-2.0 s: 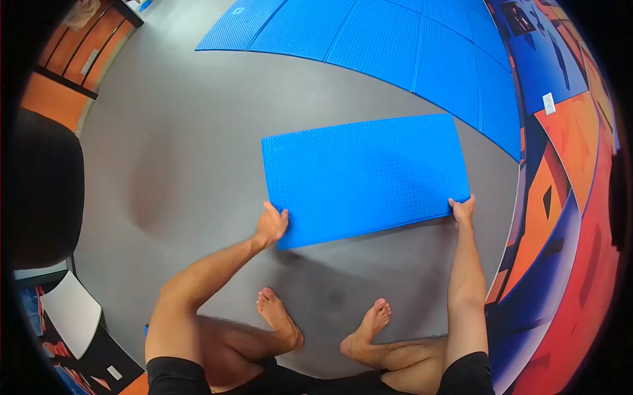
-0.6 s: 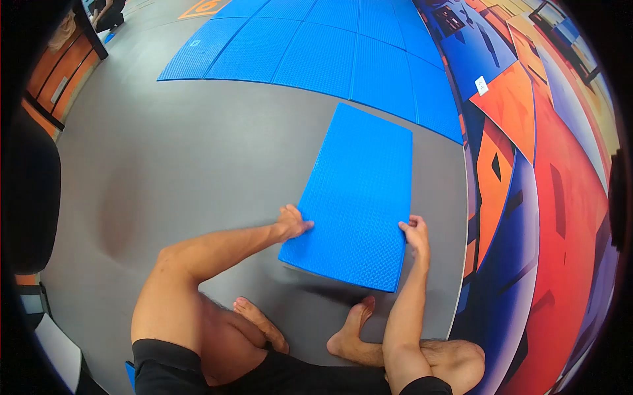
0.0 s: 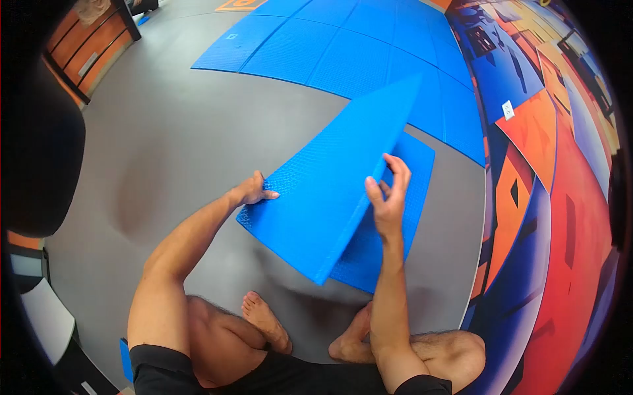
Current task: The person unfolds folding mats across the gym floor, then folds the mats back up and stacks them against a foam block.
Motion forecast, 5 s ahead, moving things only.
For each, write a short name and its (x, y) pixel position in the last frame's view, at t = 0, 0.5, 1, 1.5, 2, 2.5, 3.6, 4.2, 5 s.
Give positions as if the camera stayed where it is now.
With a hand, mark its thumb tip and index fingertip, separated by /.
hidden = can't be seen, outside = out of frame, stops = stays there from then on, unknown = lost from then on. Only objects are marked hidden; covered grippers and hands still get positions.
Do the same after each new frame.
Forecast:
blue folding mat: (351, 193) (311, 179) (298, 174) (304, 183) (302, 184) (283, 167) (273, 157) (283, 159) (286, 166)
left hand: (278, 196)/(260, 181) (216, 203)/(202, 192) (267, 211)/(253, 187) (294, 248)/(301, 218) (261, 244)/(284, 213) (254, 243)/(271, 213) (254, 225)/(267, 196) (278, 197)/(276, 176) (281, 156)/(309, 129)
right hand: (368, 178)/(387, 156) (272, 181)/(283, 155) (277, 197)/(277, 182) (329, 227)/(330, 212) (364, 230)/(388, 217) (328, 225)/(351, 203) (328, 206)/(344, 188) (373, 175)/(378, 172) (322, 234)/(330, 215)

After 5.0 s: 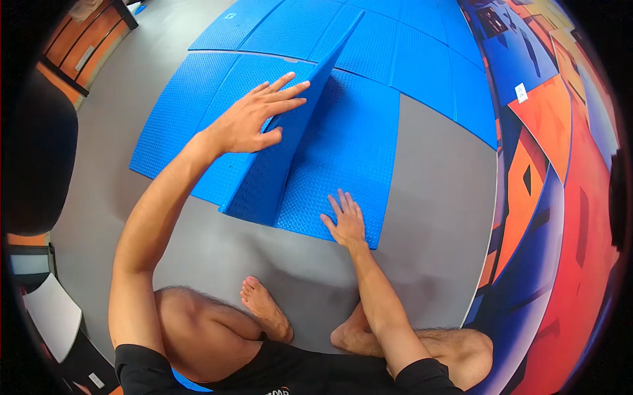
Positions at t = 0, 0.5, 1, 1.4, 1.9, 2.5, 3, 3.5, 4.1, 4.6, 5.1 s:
blue folding mat: (282, 143) (329, 171) (324, 144) (343, 149) (339, 151) (341, 139) (336, 136) (334, 121) (240, 94) stops
left hand: (272, 131)/(302, 100) (318, 149)/(329, 128) (369, 178)/(385, 159) (362, 196)/(372, 166) (268, 191)/(266, 166) (270, 189)/(275, 162) (268, 198)/(277, 161) (270, 201)/(277, 161) (287, 194)/(281, 163) (134, 343)/(103, 237) unknown
right hand: (323, 216)/(332, 195) (380, 247)/(392, 231) (426, 258)/(438, 248) (382, 217)/(409, 204) (376, 233)/(410, 206) (387, 223)/(417, 196) unknown

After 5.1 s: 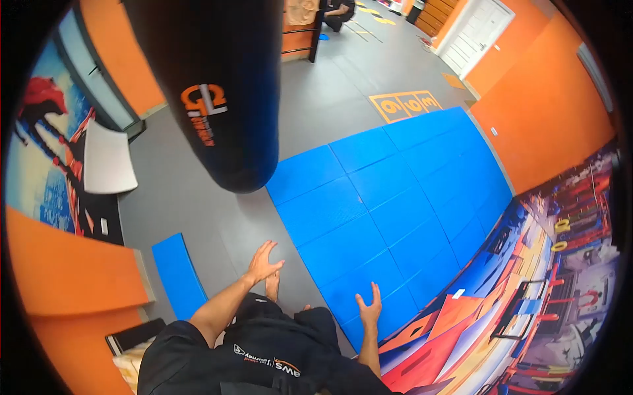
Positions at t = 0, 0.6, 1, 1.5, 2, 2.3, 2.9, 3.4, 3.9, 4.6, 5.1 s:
blue folding mat: (179, 276) (179, 276) (179, 276) (179, 276) (179, 276) (179, 276) (179, 276) (179, 276) (179, 276) (169, 271) (142, 265)
left hand: (283, 263)/(275, 243) (236, 319)/(212, 314) (219, 343)/(203, 347) (191, 332)/(179, 338) (174, 314)/(167, 328) (165, 310)/(164, 327) (148, 306)/(147, 319) (172, 302)/(171, 314) (190, 304)/(194, 319) (176, 303)/(175, 309) (142, 310)/(139, 316)
right hand: (356, 297)/(373, 283) (342, 291)/(348, 272) (289, 294)/(286, 271) (235, 272)/(229, 249) (182, 224)/(174, 207) (157, 220)/(148, 209) (143, 228)/(139, 221) (170, 240)/(165, 236) (181, 243)/(172, 233) (178, 237)/(177, 232) (160, 226)/(159, 219)

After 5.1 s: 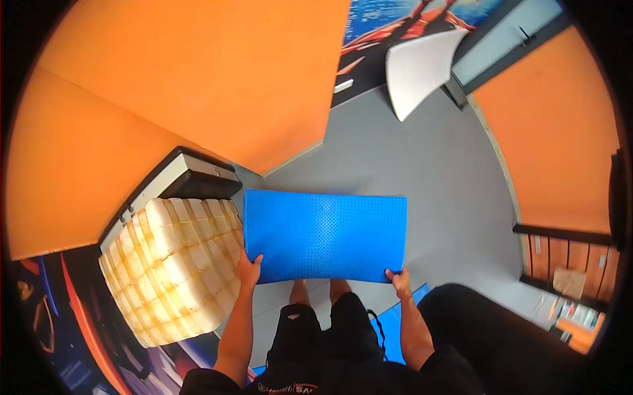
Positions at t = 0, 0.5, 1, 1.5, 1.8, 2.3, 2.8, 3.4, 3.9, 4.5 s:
blue folding mat: (324, 237) (339, 278) (359, 352) outside outside outside outside outside outside outside
left hand: (261, 257)/(248, 246) (263, 253)/(261, 236) (351, 313)/(358, 302) (360, 394)/(369, 389) outside outside outside outside outside outside
right hand: (385, 271)/(392, 260) (367, 346)/(382, 339) outside outside outside outside outside outside outside outside

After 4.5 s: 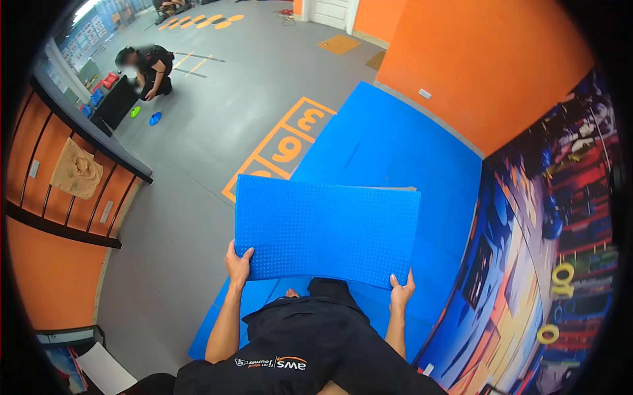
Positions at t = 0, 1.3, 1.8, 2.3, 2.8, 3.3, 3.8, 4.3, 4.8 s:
blue folding mat: (325, 231) (355, 74) (354, 56) (341, 47) (324, 44) (311, 46) (303, 63) (301, 97) (300, 112)
left hand: (250, 249)/(240, 238) (305, 82)/(297, 79) (312, 67)/(304, 67) (316, 66)/(307, 67) (306, 65)/(291, 64) (297, 63)/(284, 64) (294, 78)/(286, 82) (294, 111)/(287, 114) (293, 124)/(289, 129)
right hand: (391, 277)/(408, 265) (404, 102)/(414, 97) (402, 73)/(409, 69) (386, 53)/(388, 48) (364, 42)/(362, 33) (351, 42)/(350, 38) (336, 55)/(336, 52) (326, 84)/(324, 81) (333, 94)/(328, 92)

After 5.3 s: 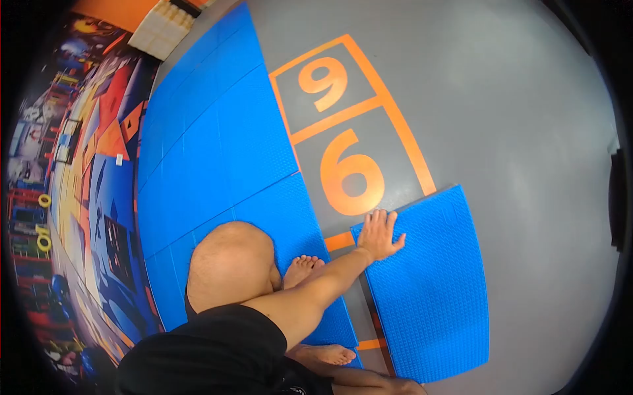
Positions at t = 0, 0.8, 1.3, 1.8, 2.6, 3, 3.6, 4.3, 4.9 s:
blue folding mat: (430, 286) (433, 294) (430, 301) (426, 310) (480, 287) (462, 321) (469, 325) (482, 241) (452, 209)
left hand: (403, 235)/(393, 214) (397, 245)/(407, 216) unknown

